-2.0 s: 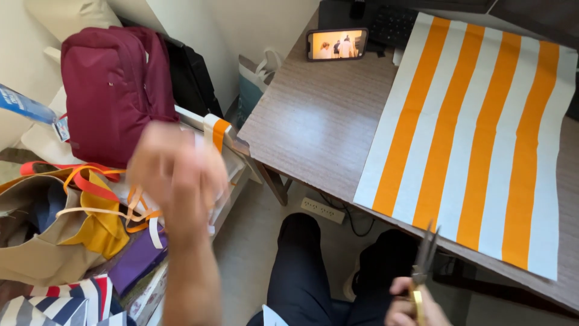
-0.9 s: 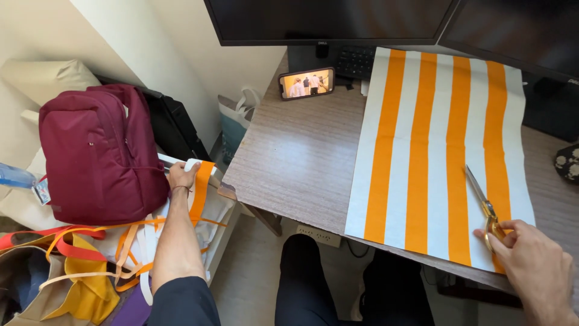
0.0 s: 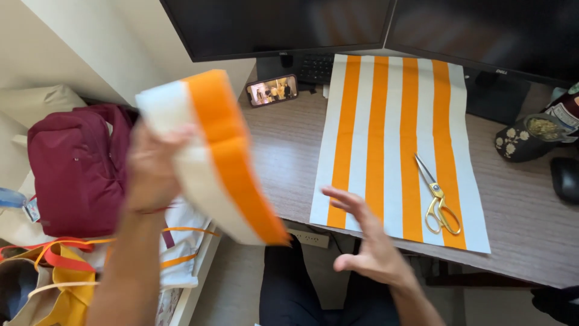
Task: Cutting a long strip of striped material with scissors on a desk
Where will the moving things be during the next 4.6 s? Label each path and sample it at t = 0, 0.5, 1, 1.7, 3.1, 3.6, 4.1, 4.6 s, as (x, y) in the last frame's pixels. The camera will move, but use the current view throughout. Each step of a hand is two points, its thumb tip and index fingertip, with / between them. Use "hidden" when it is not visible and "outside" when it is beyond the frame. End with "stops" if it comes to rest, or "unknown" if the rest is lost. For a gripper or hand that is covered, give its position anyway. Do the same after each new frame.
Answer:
bunch of orange and white fabric strips: (213, 158) (337, 193) (345, 156) (345, 151) (336, 179) (182, 202) (177, 169) (179, 213)
left hand: (188, 132)/(178, 110) (335, 104)/(340, 92) (336, 78)/(337, 73) (348, 74)/(344, 74) (329, 88)/(330, 81) (135, 133)/(131, 128) (163, 142)/(170, 131) (175, 163)/(170, 158)
right hand: (334, 268)/(330, 195) (339, 228)/(339, 200) (356, 205)/(375, 169) (347, 211)/(362, 178) (356, 245)/(343, 220) (238, 308)/(225, 291) (288, 290)/(282, 259) (316, 298)/(309, 266)

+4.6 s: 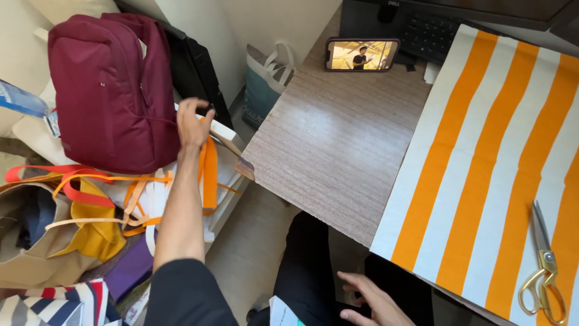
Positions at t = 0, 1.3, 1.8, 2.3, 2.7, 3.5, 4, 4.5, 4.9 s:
gold-handled scissors: (546, 260) (546, 260) (538, 262) (537, 272) (526, 270) outside outside outside outside
orange and white striped fabric sheet: (507, 172) (507, 172) (506, 182) (495, 186) (498, 192) (502, 209) (506, 207) (504, 213) (502, 218)
left hand: (211, 109)/(207, 102) (259, 185)/(259, 179) (427, 314)/(461, 300) (419, 297)/(452, 294) (396, 282)/(408, 277) (372, 313)/(360, 305) (392, 273)/(383, 289) (388, 277)/(379, 292) (388, 278)/(380, 286)
right hand: (341, 312)/(339, 273) (517, 307)/(530, 297) (513, 293)/(533, 284) (512, 299)/(529, 289) (514, 305)/(539, 291) outside outside outside outside

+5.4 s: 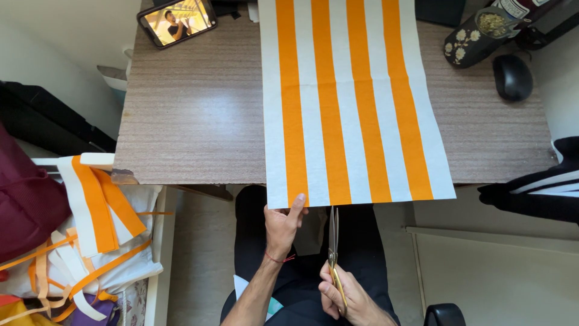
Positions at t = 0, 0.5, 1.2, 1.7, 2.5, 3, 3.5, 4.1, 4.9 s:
gold-handled scissors: (332, 257) (320, 255) (320, 247) (319, 247) (318, 248) (319, 249) (320, 250) (322, 249) (324, 248)
orange and white striped fabric sheet: (349, 94) (348, 97) (348, 115) (348, 118) (348, 120) (348, 120) (348, 121) stops
left hand: (302, 195)/(304, 206) (305, 197)/(308, 215) (312, 212)/(313, 223) (310, 213)/(310, 224) (309, 213)/(309, 225) (309, 213)/(309, 225) (309, 213)/(310, 227) (311, 219)/(310, 220) (313, 223)/(312, 227)
right hand: (317, 284)/(327, 286) (315, 281)/(318, 284) (312, 274)/(316, 280) (311, 275)/(317, 281) (310, 277)/(316, 282) (312, 277)/(317, 283) (311, 280)/(318, 285) (315, 279)/(318, 282) (316, 276)/(323, 283)

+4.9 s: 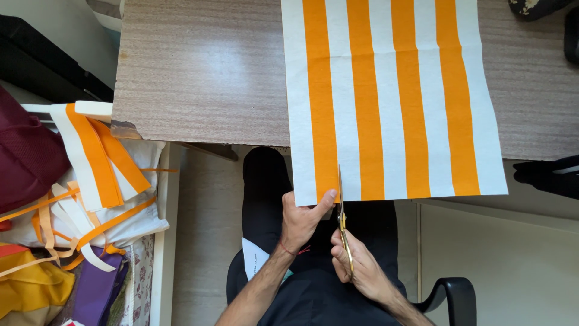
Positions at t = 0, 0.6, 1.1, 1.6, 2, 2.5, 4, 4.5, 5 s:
orange and white striped fabric sheet: (390, 85) (386, 81) (361, 83) (374, 74) (371, 79) (384, 80) (387, 92) stops
left hand: (334, 193)/(332, 197) (332, 191)/(335, 196) (325, 186)/(328, 181) (323, 185)/(339, 185) (329, 192)/(331, 188) (336, 203)/(334, 197) (334, 212)/(333, 204) (333, 215)/(333, 208) (332, 217)/(329, 211)
right hand: (333, 248)/(337, 253) (336, 241)/(339, 250) (347, 232)/(347, 247) (352, 233)/(348, 249) (345, 238)/(345, 248) (346, 244)/(345, 252) (339, 251)/(339, 259) stops

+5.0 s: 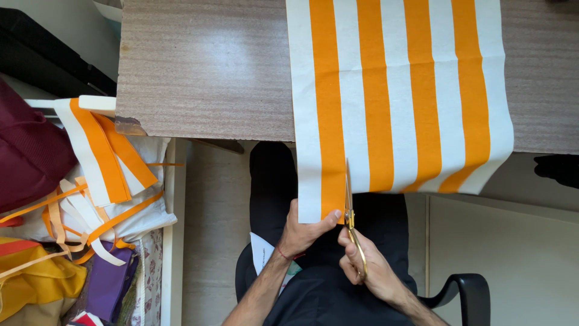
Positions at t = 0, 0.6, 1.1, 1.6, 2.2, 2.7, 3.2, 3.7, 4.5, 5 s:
orange and white striped fabric sheet: (398, 86) (397, 90) (397, 90) (395, 89) (394, 90) (394, 90) (396, 94) (395, 95) (396, 101) (393, 101)
left hand: (340, 213)/(336, 206) (339, 218)/(336, 211) (338, 218)/(335, 213) (337, 223)/(331, 219) (337, 226)/(333, 220) (336, 225)/(332, 218) (337, 232)/(332, 225) (336, 233)/(332, 224) (337, 240)/(332, 231) (336, 240)/(331, 232)
right hand: (348, 244)/(346, 252) (347, 242)/(346, 249) (339, 244)/(345, 252) (349, 244)/(346, 248) (344, 240)/(344, 246) (339, 240)/(343, 246) (351, 240)/(345, 245) (343, 236)/(344, 244) (349, 237)/(352, 241) (345, 234)/(350, 241)

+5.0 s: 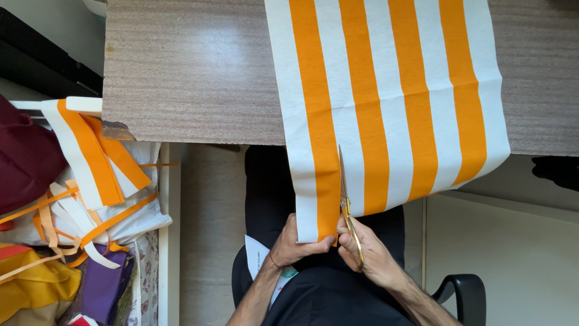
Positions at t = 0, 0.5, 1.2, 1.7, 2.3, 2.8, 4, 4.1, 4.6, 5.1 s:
gold-handled scissors: (346, 205) (345, 205) (345, 220) (349, 225) (349, 226) (353, 222) (356, 218) stops
orange and white striped fabric sheet: (391, 99) (391, 98) (390, 99) (404, 113) (405, 114) (414, 119) (420, 125) (422, 128) stops
left hand: (333, 240)/(328, 232) (333, 241)/(327, 231) (327, 179)/(312, 145) (340, 196)/(316, 144) (340, 197)/(317, 146) (344, 204)/(322, 151) (348, 213)/(328, 159) (350, 216)/(330, 161) stops
right hand: (342, 235)/(348, 242) (338, 235)/(345, 244) (340, 250)/(347, 256) (350, 258)/(347, 259) (343, 256)/(348, 260) (350, 256)/(348, 258) (355, 252)/(332, 247) (358, 251)/(330, 241) (353, 246)/(330, 241) (346, 247)/(330, 241)

